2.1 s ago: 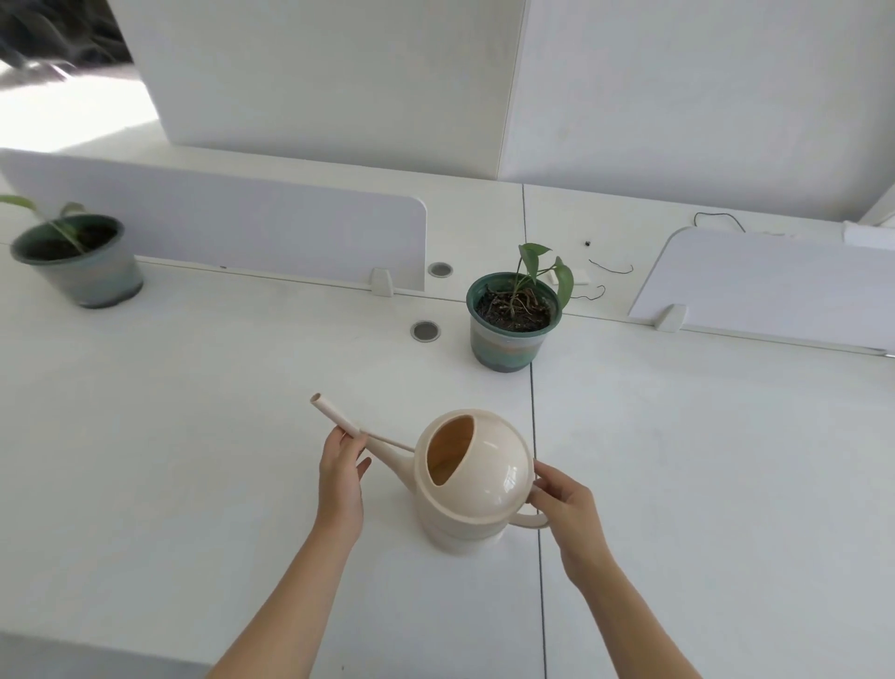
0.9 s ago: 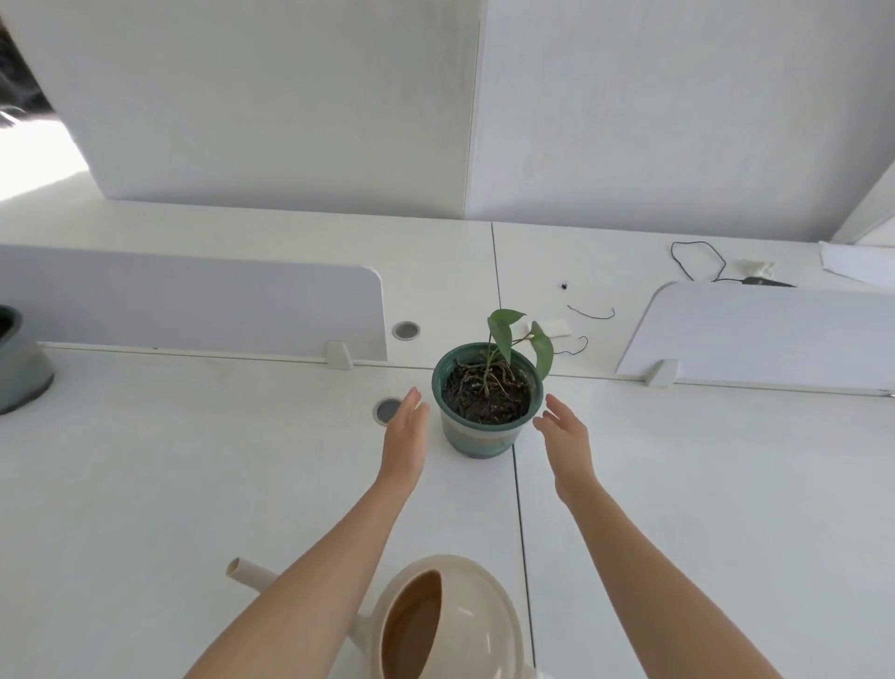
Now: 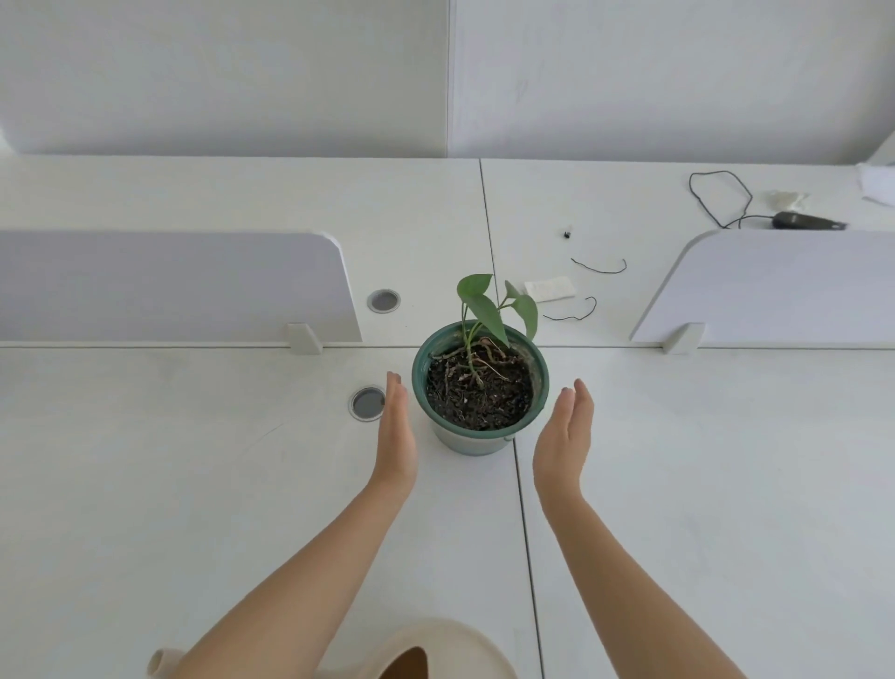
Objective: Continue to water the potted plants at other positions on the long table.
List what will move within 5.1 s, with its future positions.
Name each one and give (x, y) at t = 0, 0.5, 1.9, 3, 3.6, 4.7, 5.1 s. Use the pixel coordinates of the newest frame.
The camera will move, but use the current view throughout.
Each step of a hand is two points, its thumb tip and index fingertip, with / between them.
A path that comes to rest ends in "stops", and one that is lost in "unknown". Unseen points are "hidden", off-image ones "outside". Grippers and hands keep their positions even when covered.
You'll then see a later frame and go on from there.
cream watering can: (441, 655) (441, 655) (451, 644) outside outside outside outside
left hand: (402, 383)/(398, 370) (429, 381)/(405, 361) (221, 678)/(224, 618) outside unknown
right hand: (567, 392)/(573, 374) (545, 387)/(552, 369) outside outside unknown

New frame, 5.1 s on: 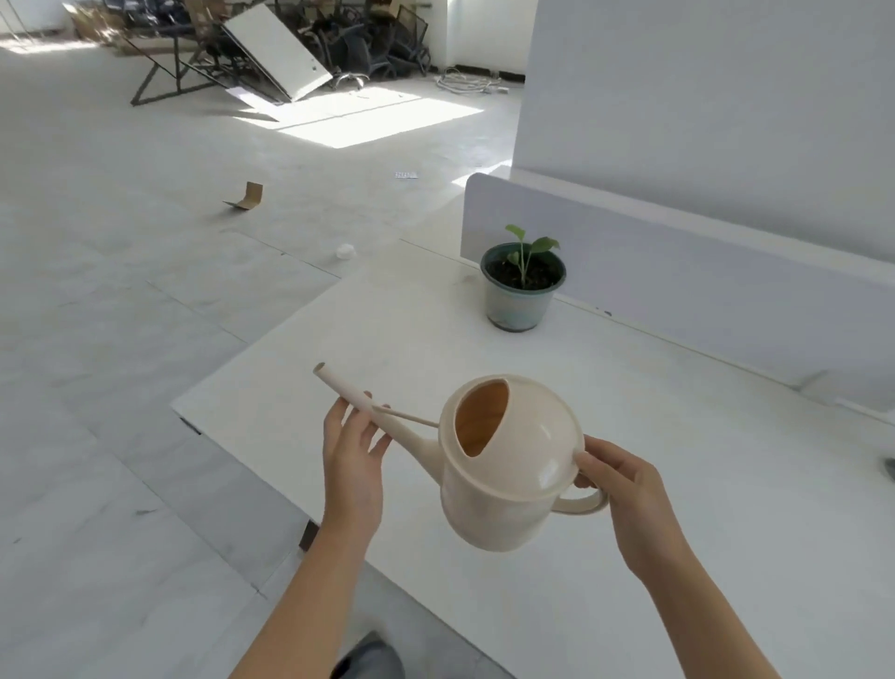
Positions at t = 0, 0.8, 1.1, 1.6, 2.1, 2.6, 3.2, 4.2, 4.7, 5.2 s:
cream watering can: (506, 462) (561, 380) (556, 362) (562, 374) (592, 369) (548, 367) (560, 398) (500, 411) (450, 386) (451, 392)
left hand: (365, 404)/(364, 384) (511, 288)/(515, 288) (512, 278)/(514, 286) (526, 290)/(528, 297) (554, 281)/(561, 289) (511, 286)/(516, 293) (523, 307)/(528, 312) (424, 336)/(433, 337) (367, 329)/(375, 325) (362, 304)/(372, 303)
right hand: (574, 457)/(552, 439) (575, 364)/(586, 348) (567, 349)/(584, 325) (571, 359)/(586, 334) (596, 355)/(615, 328) (556, 353)/(571, 327) (575, 395)/(587, 358) (525, 416)/(535, 396) (482, 390)/(482, 364) (525, 367)/(519, 346)

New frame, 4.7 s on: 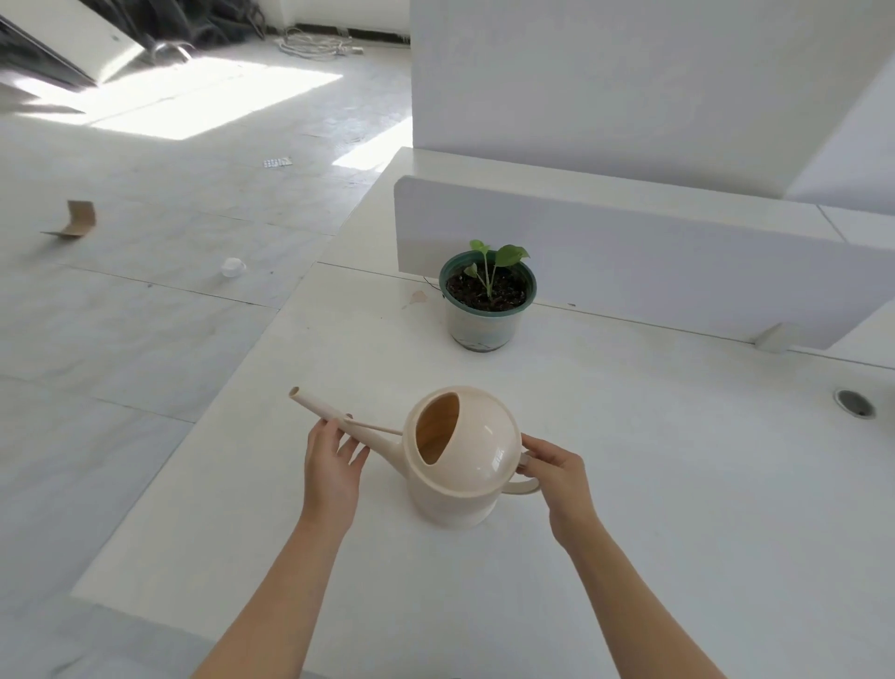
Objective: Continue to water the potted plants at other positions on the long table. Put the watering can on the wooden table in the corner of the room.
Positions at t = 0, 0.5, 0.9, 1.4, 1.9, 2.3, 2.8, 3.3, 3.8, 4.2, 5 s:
cream watering can: (459, 455) (457, 458) (457, 458) (457, 458) (457, 458) (457, 458) (457, 458) (457, 458) (458, 456) (488, 464) outside
left hand: (339, 418)/(348, 412) (331, 398)/(340, 388) (414, 290)/(419, 282) (452, 265)/(454, 265) (442, 259)/(466, 260) (454, 280)/(440, 277) (341, 318)/(360, 304) (300, 440)/(314, 424) (332, 406)/(338, 394) (342, 378)/(357, 368) outside
right hand: (511, 462)/(503, 432) (543, 414)/(526, 389) (531, 325)/(536, 307) (530, 287)/(529, 271) (530, 293)/(545, 289) (535, 280)/(547, 280) (550, 368)/(540, 358) (521, 455)/(507, 452) (514, 444)/(520, 478) (550, 464)/(542, 507) unknown

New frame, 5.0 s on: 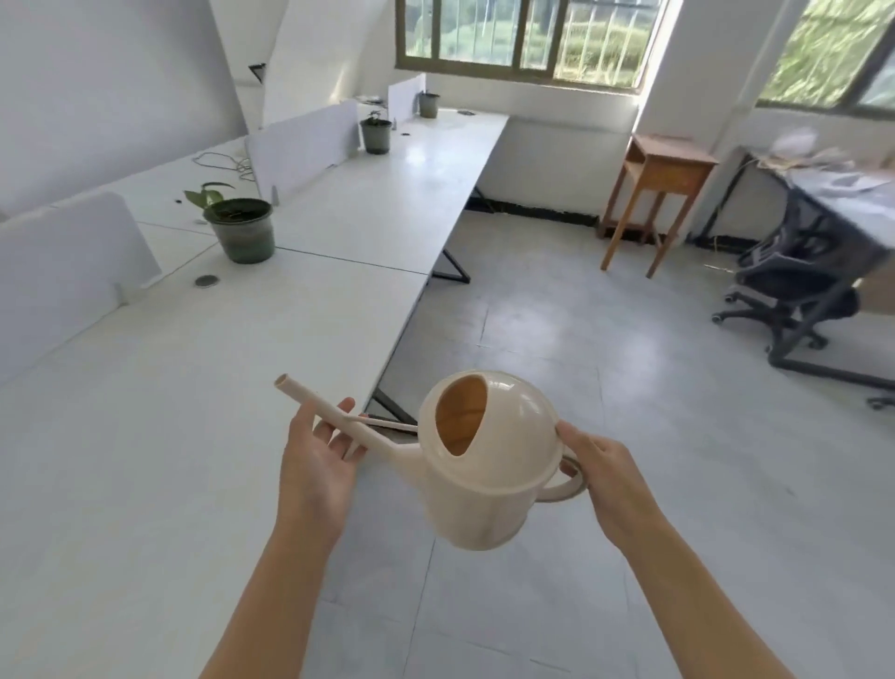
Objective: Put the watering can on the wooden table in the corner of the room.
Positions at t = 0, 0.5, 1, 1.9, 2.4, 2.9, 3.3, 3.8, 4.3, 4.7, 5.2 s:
cream watering can: (484, 458) (748, 436) (765, 320) (775, 216) (742, 180) (732, 151) (721, 139) (697, 129) (692, 119) (690, 115) (680, 120)
left hand: (323, 395)/(334, 392) (626, 353)/(636, 352) (676, 255)/(684, 256) (719, 181)/(724, 181) (697, 154)/(703, 154) (694, 133)/(700, 130) (687, 125)/(692, 122) (665, 116)/(667, 114) (665, 110)/(668, 106) (665, 108)/(669, 103) (658, 113)/(660, 112)
right hand: (547, 421)/(532, 449) (831, 407)/(846, 435) (825, 297)/(826, 310) (810, 201)/(815, 203) (768, 168)/(761, 174) (752, 142)/(749, 145) (738, 129)/(734, 132) (713, 122)/(708, 124) (706, 113)/(703, 116) (700, 112)/(699, 113) (690, 116)/(689, 118)

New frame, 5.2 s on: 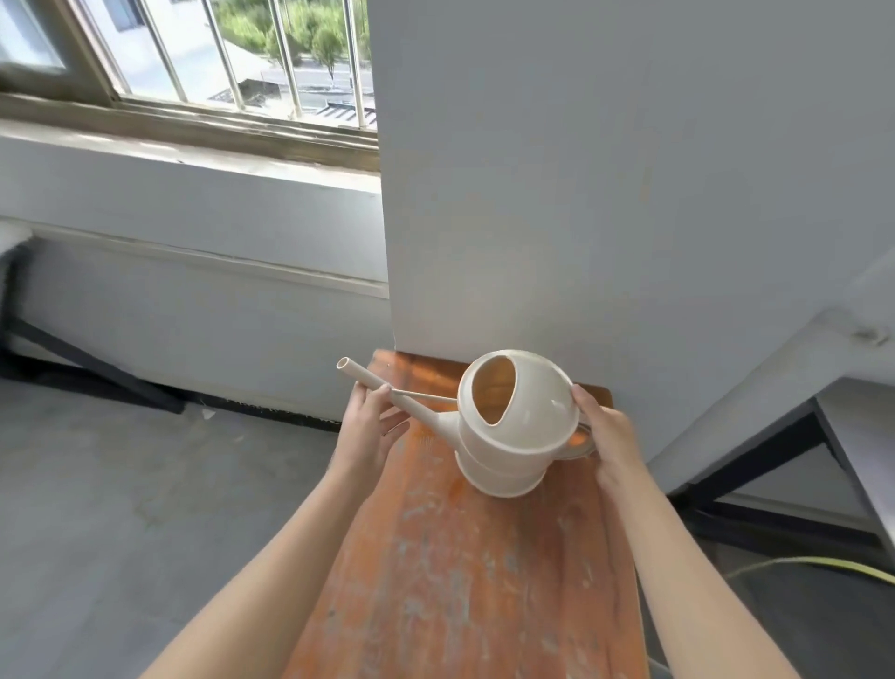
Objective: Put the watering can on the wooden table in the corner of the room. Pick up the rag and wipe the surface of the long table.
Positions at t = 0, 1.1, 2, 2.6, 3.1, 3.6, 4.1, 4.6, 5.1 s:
left hand: (386, 386)/(392, 388) (307, 415)/(323, 408) outside outside outside outside outside outside outside
right hand: (569, 388)/(562, 406) (535, 396)/(556, 384) outside outside outside outside outside outside outside

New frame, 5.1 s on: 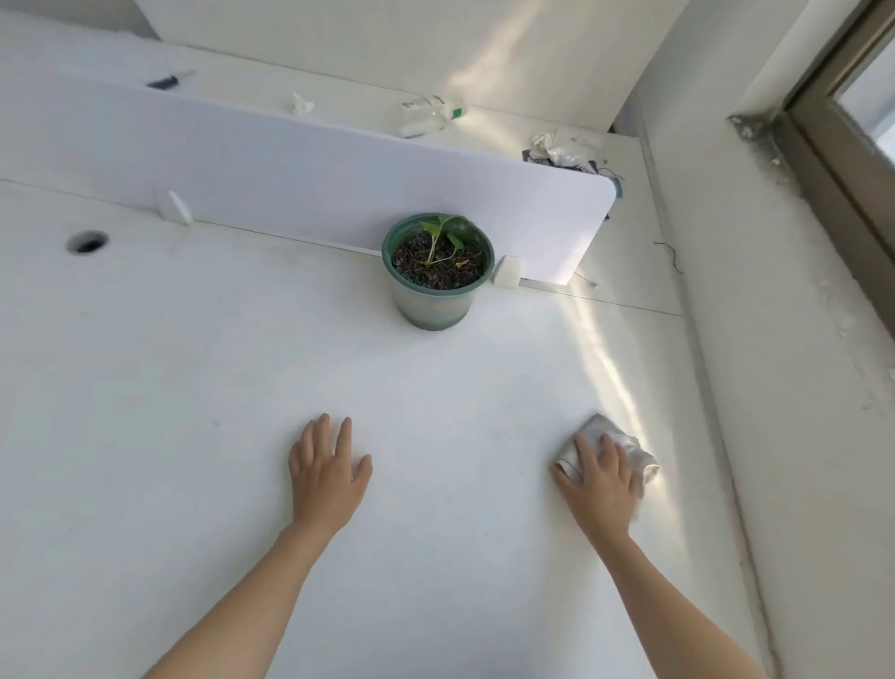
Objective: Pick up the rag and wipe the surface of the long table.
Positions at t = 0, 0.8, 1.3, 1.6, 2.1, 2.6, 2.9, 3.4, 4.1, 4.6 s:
gray rag: (606, 456) (508, 315) (472, 348) (425, 362) (354, 305) (484, 360) (511, 329) (444, 386) (472, 499) outside
left hand: (363, 467)/(347, 458) (359, 454)/(339, 427) (360, 455)/(340, 427) (360, 455)/(340, 426) (359, 457)/(340, 425) (359, 456)/(339, 426) (359, 456)/(340, 426) (359, 456)/(342, 430) (295, 522)/(304, 500) outside
right hand: (560, 470)/(578, 441) (477, 315)/(493, 286) (437, 352)/(458, 325) (410, 365)/(406, 354) (314, 317)/(322, 291) (459, 365)/(454, 334) (489, 333)/(499, 292) (408, 373)/(417, 370) (463, 514)/(472, 477) outside

